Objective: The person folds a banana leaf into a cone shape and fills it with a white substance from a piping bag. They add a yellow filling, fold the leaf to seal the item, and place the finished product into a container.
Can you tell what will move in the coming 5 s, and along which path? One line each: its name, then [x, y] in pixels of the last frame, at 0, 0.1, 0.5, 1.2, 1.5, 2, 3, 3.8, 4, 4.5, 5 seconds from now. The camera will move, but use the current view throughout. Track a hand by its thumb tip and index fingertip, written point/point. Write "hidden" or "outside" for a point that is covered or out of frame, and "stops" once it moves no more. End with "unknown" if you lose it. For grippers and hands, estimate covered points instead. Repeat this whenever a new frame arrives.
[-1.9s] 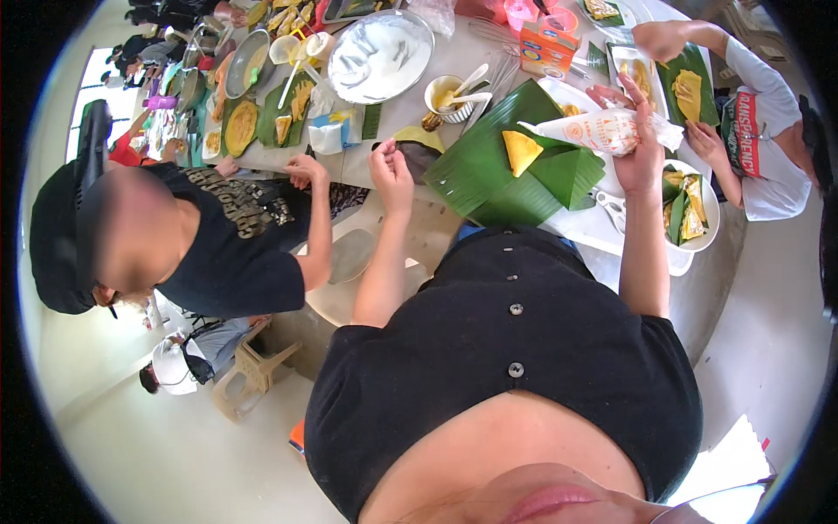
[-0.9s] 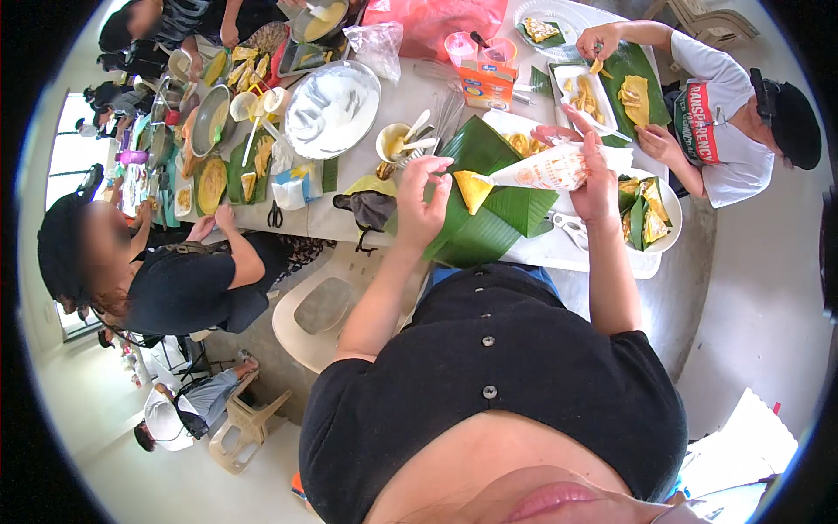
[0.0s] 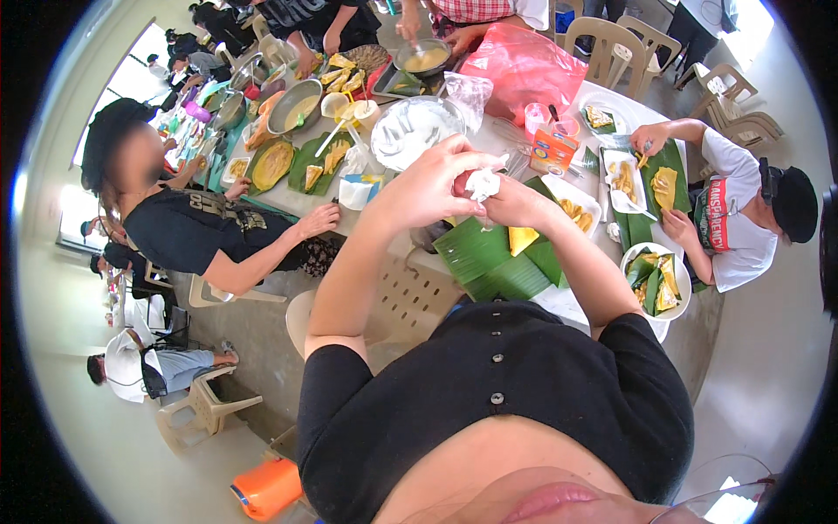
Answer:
white piping bag: [482, 191] [478, 194] [477, 202] [448, 133] [427, 113] [416, 137] [357, 194] [363, 195] [385, 192] [464, 186] [374, 220]
left hand: [478, 208]/[498, 164] [470, 210]/[489, 177] [471, 205]/[475, 189] [462, 134]/[449, 119] [403, 119]/[401, 103] [405, 132]/[415, 121] [356, 190]/[365, 186] [368, 199]/[378, 197] [389, 197]/[396, 191] [464, 196]/[468, 183] [375, 226]/[376, 212]
right hand: [465, 206]/[449, 190] [467, 209]/[452, 195] [463, 208]/[450, 196] [448, 149]/[458, 128] [429, 125]/[438, 131] [404, 125]/[416, 126] [432, 223]/[429, 213] [418, 211]/[408, 201] [433, 210]/[413, 192] [461, 217]/[465, 188] [402, 179]/[395, 176]

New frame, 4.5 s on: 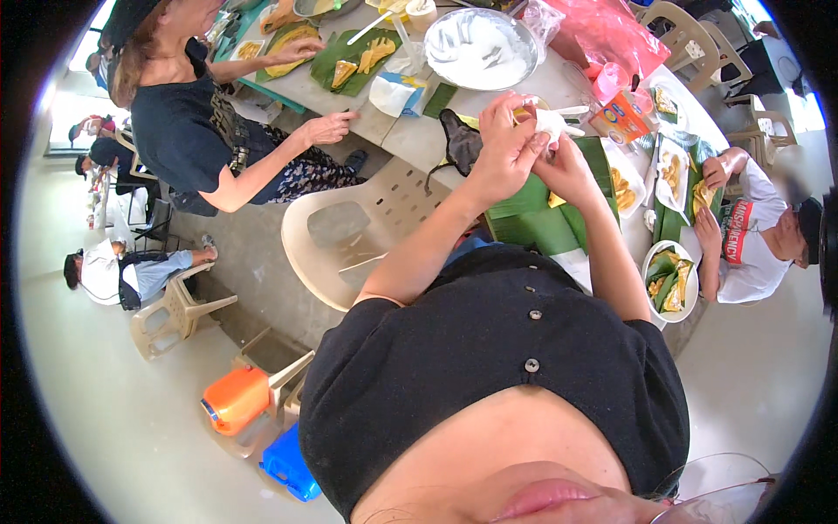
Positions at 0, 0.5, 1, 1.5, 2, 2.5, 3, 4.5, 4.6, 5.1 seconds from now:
white piping bag: [543, 127] [420, 133] [383, 161] [384, 147] [393, 141] [409, 154] [430, 160] [445, 166] stops
white tissue: hidden [388, 87] [391, 69] [387, 71] [374, 75] [409, 143] [433, 145] [454, 148] stops
left hand: [541, 138]/[547, 125] [420, 140]/[423, 123] [380, 163]/[387, 154] [383, 147]/[392, 141] [395, 143]/[401, 139] [445, 145]/[438, 125] [457, 157]/[451, 131] [444, 154]/[445, 158] [448, 156]/[449, 156] [451, 159]/[452, 145]
right hand: [524, 157]/[533, 126] [460, 93]/[451, 88] [403, 89]/[397, 82] [403, 59]/[405, 55] [413, 81]/[401, 73] [427, 141]/[430, 107] [443, 152]/[442, 134] [464, 130]/[447, 123] [462, 129]/[452, 121] [449, 147]/[454, 139]

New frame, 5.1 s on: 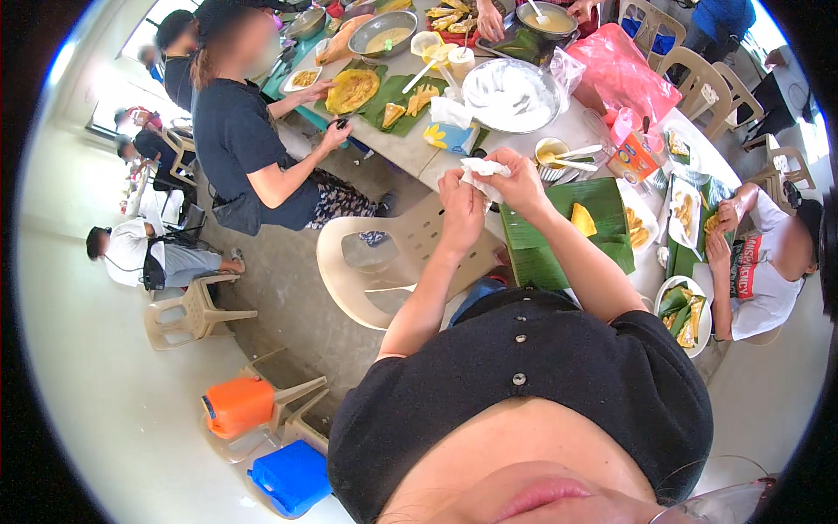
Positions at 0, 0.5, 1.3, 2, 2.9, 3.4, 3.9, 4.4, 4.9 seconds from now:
white piping bag: [474, 187] [484, 171] [478, 156] [480, 153] [504, 140] [531, 153] [524, 168] [554, 166] [622, 194]
white tissue: [487, 173] [496, 146] [495, 154] [501, 152] hidden hidden hidden hidden hidden
left hand: [479, 187]/[481, 175] [484, 180]/[486, 179] [481, 165]/[483, 158] [484, 156]/[483, 147] [511, 145]/[507, 132] [534, 149]/[532, 138] [541, 133]/[537, 121] [541, 148]/[535, 111] [529, 184]/[529, 176]
right hand: [479, 174]/[483, 169] [495, 140]/[488, 144] [486, 178]/[494, 125] [489, 174]/[493, 128] [499, 155]/[493, 148] [516, 159]/[514, 119] [516, 136]/[506, 125] [558, 132]/[541, 116] [652, 171]/[635, 162]

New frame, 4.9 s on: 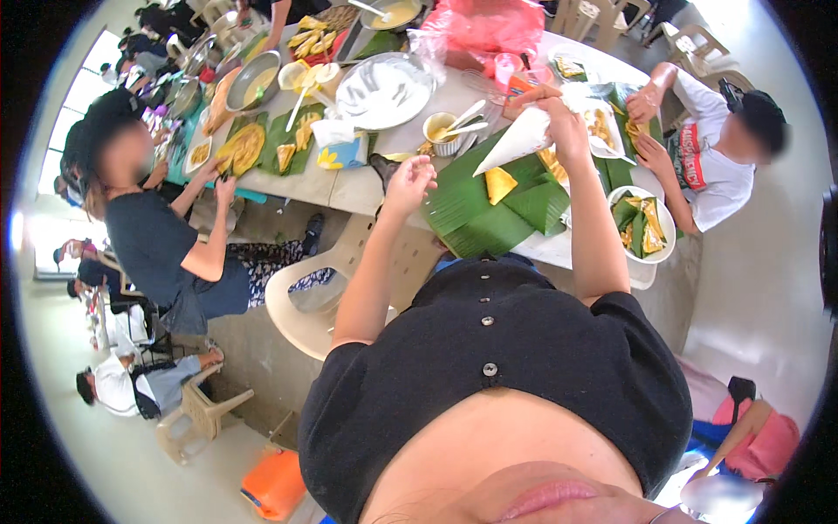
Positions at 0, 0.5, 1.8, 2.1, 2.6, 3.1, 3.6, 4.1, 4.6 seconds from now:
white piping bag: [520, 138] [580, 170] [565, 172] [565, 169] [569, 166] [574, 173] [579, 180] [569, 170] [556, 162]
left hand: [430, 167]/[429, 159] [484, 186]/[480, 172] [495, 205]/[486, 191] [486, 206]/[470, 176] [481, 201]/[475, 186] [458, 191]/[451, 178] [491, 189]/[494, 164] [488, 189]/[496, 173] [484, 195]/[491, 182]
right hand: [542, 102]/[521, 102] [607, 154]/[597, 148] [588, 159]/[578, 155] [589, 158]/[580, 153] [600, 153]/[589, 149] [607, 161]/[600, 155] [610, 171]/[602, 165] [595, 161]/[585, 157] [577, 153]/[566, 152]

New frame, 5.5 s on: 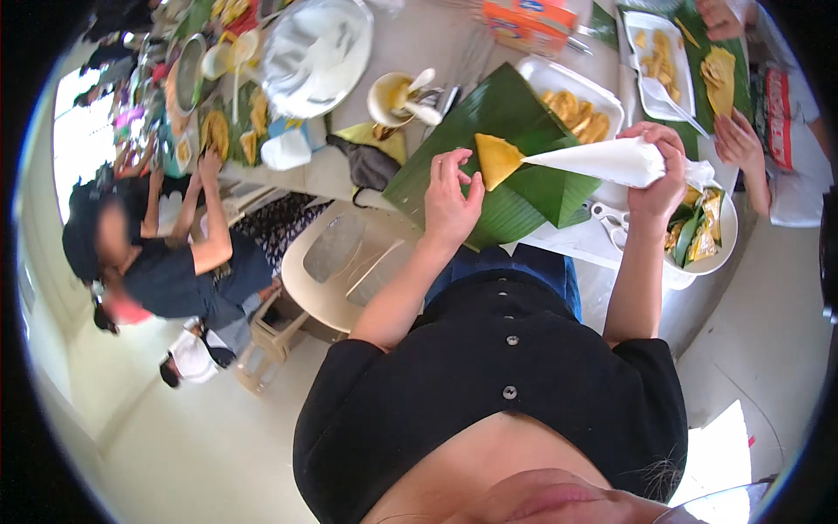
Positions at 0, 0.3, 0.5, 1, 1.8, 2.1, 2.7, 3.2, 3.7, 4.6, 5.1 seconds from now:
white piping bag: [609, 160] [572, 150] [528, 99] outside outside outside [633, 110] [594, 99] [572, 89] [574, 103] [574, 103]
white tissue: hidden hidden hidden hidden hidden hidden hidden hidden hidden [560, 195] [513, 203]
left hand: [476, 179]/[466, 154] [413, 194]/[405, 178] [384, 202]/[374, 190] [366, 208]/[357, 197] [382, 194]/[377, 183] [388, 191]/[385, 180] [411, 182]/[409, 168] [415, 187]/[414, 176] [412, 188]/[410, 178] [472, 158]/[468, 142] [483, 157]/[467, 124]
right hand: [660, 146]/[647, 139] [628, 121]/[609, 114] [576, 57]/[549, 56] unknown

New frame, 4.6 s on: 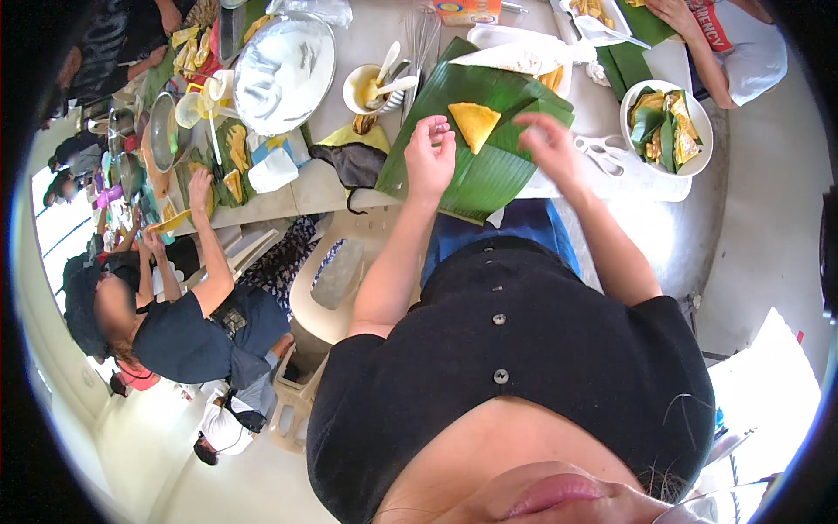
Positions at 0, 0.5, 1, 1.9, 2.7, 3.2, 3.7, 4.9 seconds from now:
folded yellow crepe: [474, 124] [474, 124] [478, 121] [489, 123] [529, 133] [524, 139] [510, 142] [481, 167]
white tissue: [540, 141] [500, 165] [501, 175] [502, 193] [514, 212] [516, 195] [520, 196] [525, 169]
small banana leaf piece: [534, 121] [534, 121] [534, 121] [534, 121] [534, 121] [534, 121] [524, 115] [483, 134]
left hand: [450, 134]/[442, 120] [459, 130]/[436, 105] [470, 138]/[440, 104] [475, 139]/[456, 92] [504, 136]/[516, 96] [505, 137]/[502, 102] [496, 148]/[486, 118] [495, 190]/[499, 153]
right hand: [523, 139]/[519, 119] [494, 141]/[489, 140] [489, 145]/[486, 145] [493, 164]/[491, 149] [516, 184]/[505, 178] [522, 164]/[510, 168] [517, 159]/[514, 161] [506, 176]/[508, 145]

